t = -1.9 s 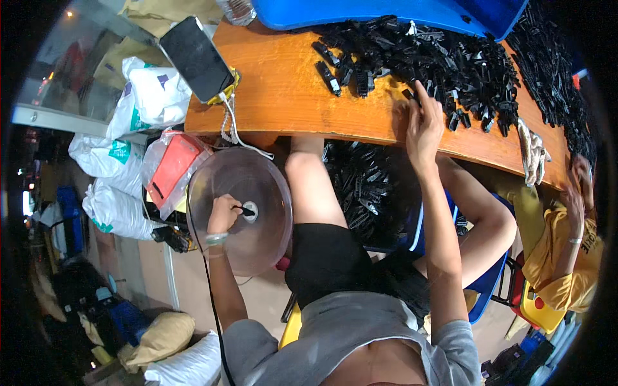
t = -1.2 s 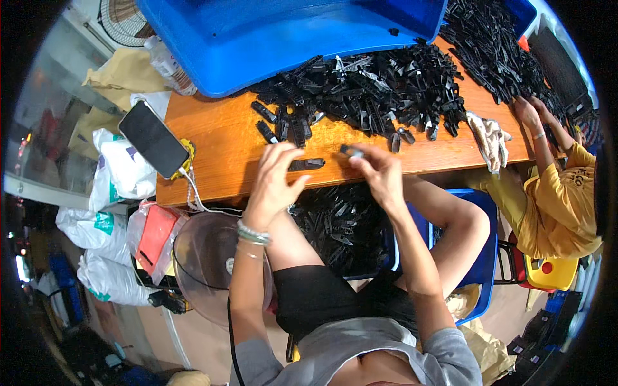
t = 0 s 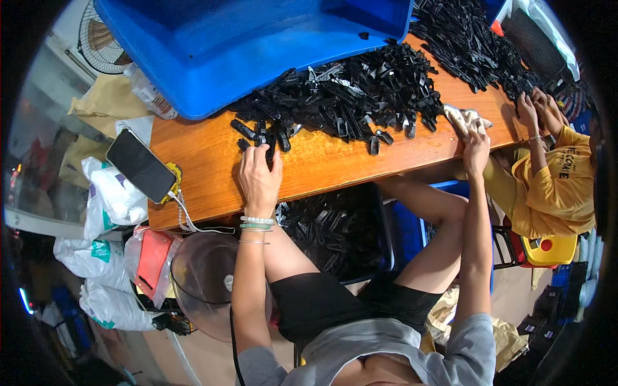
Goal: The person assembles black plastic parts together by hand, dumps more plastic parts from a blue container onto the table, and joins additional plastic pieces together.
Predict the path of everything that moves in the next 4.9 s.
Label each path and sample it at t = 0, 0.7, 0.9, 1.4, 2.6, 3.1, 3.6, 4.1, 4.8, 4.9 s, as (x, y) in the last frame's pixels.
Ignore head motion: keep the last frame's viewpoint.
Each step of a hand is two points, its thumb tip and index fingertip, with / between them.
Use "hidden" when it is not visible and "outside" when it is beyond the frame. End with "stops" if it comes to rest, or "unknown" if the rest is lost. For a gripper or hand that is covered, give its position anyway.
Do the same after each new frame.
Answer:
beige cloth with checked trim: (465, 122) (296, 141) (303, 140) (298, 144) stops
long black plastic part: (270, 148) (252, 142) (261, 157) (269, 207) (283, 176) (291, 180) (298, 183) hidden hidden hidden
small black plastic clip: (374, 145) (374, 145) (374, 145) (373, 142) (344, 167) (305, 177) (299, 181) hidden hidden hidden
left hand: (275, 152)/(266, 147) (249, 151)/(242, 146) (257, 167)/(251, 160) (262, 221)/(250, 206) (277, 185)/(269, 167) (281, 183)/(275, 175) (284, 185)/(279, 177) (274, 171)/(272, 165) (270, 185)/(269, 179) (274, 185)/(271, 179)
right hand: (467, 134)/(472, 128) (294, 153)/(293, 137) (304, 160)/(300, 134) (373, 148)/(376, 135) (350, 163)/(340, 153) (310, 184)/(306, 170) (308, 188)/(303, 174) (340, 223)/(343, 211) (325, 237)/(310, 231) (325, 224)/(310, 217)

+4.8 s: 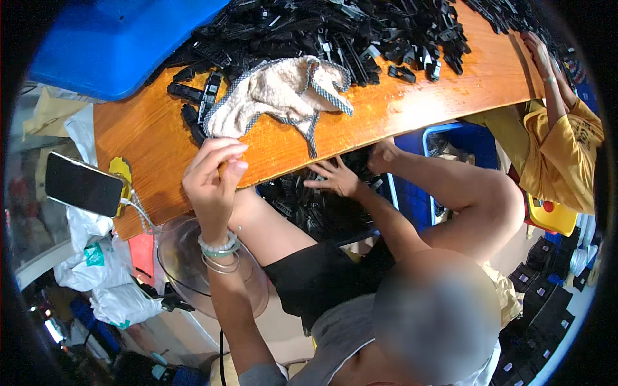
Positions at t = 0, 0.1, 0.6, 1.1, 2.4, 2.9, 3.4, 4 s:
clear round plastic basin: (205, 270) (205, 270) (205, 270) (205, 270) (205, 270) (217, 263) (200, 258) (186, 271)
left hand: (245, 155)/(242, 146) (249, 156)/(245, 146) (257, 164)/(245, 153) (246, 154)/(245, 149) unknown
right hand: (324, 185)/(306, 181) (323, 170)/(304, 164) (302, 194)/(288, 181) (306, 186)/(304, 178) (403, 14)/(393, 2) (374, 128)/(339, 94) (378, 179)/(355, 158) (395, 170)/(375, 153)

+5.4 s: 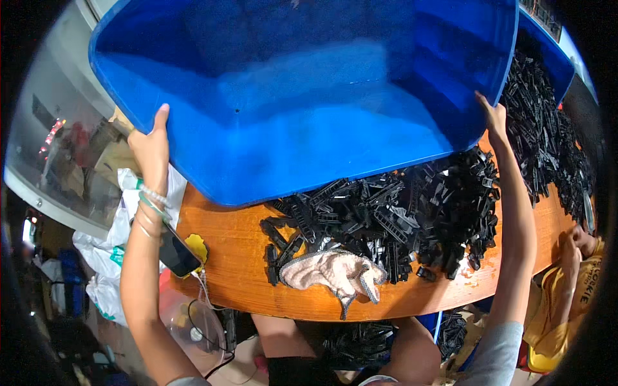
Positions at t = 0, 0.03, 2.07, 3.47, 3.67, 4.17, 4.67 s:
large blue plastic bin: (309, 82) (308, 83) (91, 369) hidden hidden hidden hidden

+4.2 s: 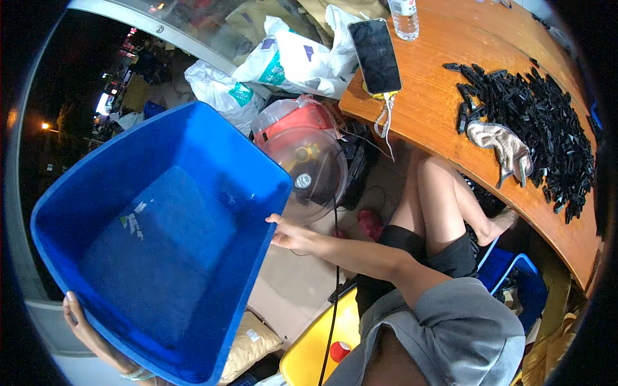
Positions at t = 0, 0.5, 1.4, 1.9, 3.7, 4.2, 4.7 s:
large blue plastic bin: (159, 246) (164, 248) (169, 220) (165, 214) (258, 293) (288, 239) (306, 233)
left hand: (65, 293)/(74, 290) (92, 293)/(81, 289) (177, 335)/(105, 303) (254, 368)/(131, 340) (103, 232)/(82, 225) (143, 143)/(128, 139) (187, 123)/(175, 119)
right hand: (263, 218)/(259, 220) (270, 219)/(266, 223) (271, 224)/(267, 228) (271, 224)/(265, 228) (396, 182)/(379, 174) (440, 188)/(427, 175) (513, 224)/(504, 205)

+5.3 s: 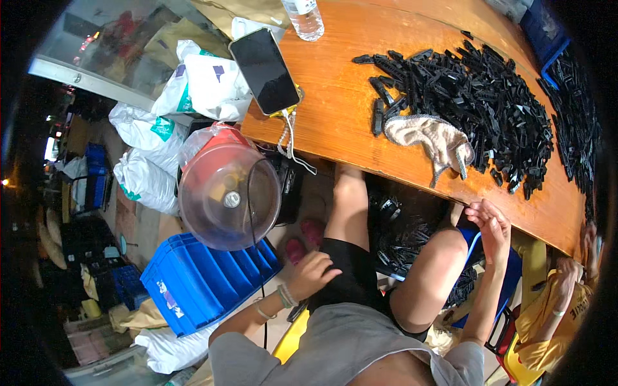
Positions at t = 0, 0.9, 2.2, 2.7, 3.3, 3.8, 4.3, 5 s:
pile of black plastic parts: (473, 108) (473, 108) (457, 125) (460, 119) (466, 98) stops
left hand: (339, 272)/(331, 264) (401, 277)/(407, 254) (451, 59)/(453, 47) (451, 58)/(448, 49) (374, 224)/(372, 223) (338, 241)/(337, 234) (255, 236)/(262, 233) (244, 221)/(252, 220)
right hand: (492, 219)/(483, 199) (507, 206)/(500, 191) (460, 55)/(455, 48) (474, 71)/(466, 61) (460, 182)/(457, 164) (483, 200)/(483, 187) (494, 207)/(496, 198) (484, 207)/(484, 196)

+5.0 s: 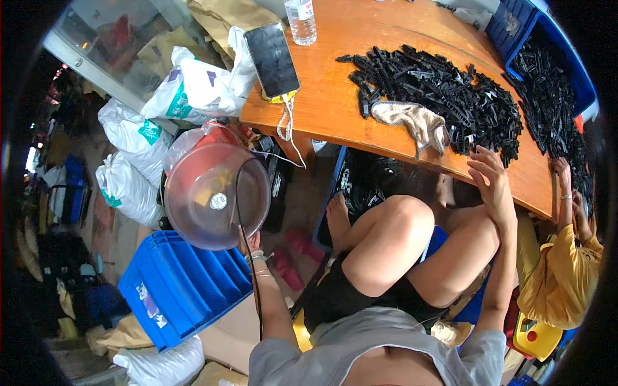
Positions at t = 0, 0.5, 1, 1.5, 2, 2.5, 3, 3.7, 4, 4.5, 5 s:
clear round plastic basin: (217, 197) (228, 196) (238, 209) (288, 201) (289, 202) (286, 204) (286, 203) (292, 202) (301, 197) stops
long black plastic part: (364, 103) (364, 103) (364, 103) (364, 103) (364, 103) (364, 103) (364, 103) (364, 103) (364, 103) (351, 106) (299, 214)
left hand: (235, 225)/(243, 225) (247, 230)/(249, 228) (253, 254)/(258, 253) (295, 247)/(301, 248) (281, 248)/(293, 245) (300, 248)/(307, 241) (319, 242)/(321, 236) (322, 267)/(316, 271) (370, 177)/(367, 178) (344, 105)/(341, 116) (294, 214)/(291, 222)
right hand: (474, 172)/(472, 163) (476, 175)/(476, 169) (460, 169)/(460, 162) (489, 195)/(489, 190) (498, 201)/(495, 197) (507, 205)/(503, 203) (509, 206)/(505, 203) (492, 204)/(490, 198) (471, 171)/(468, 164) (450, 172)/(447, 165) (476, 171)/(472, 165)

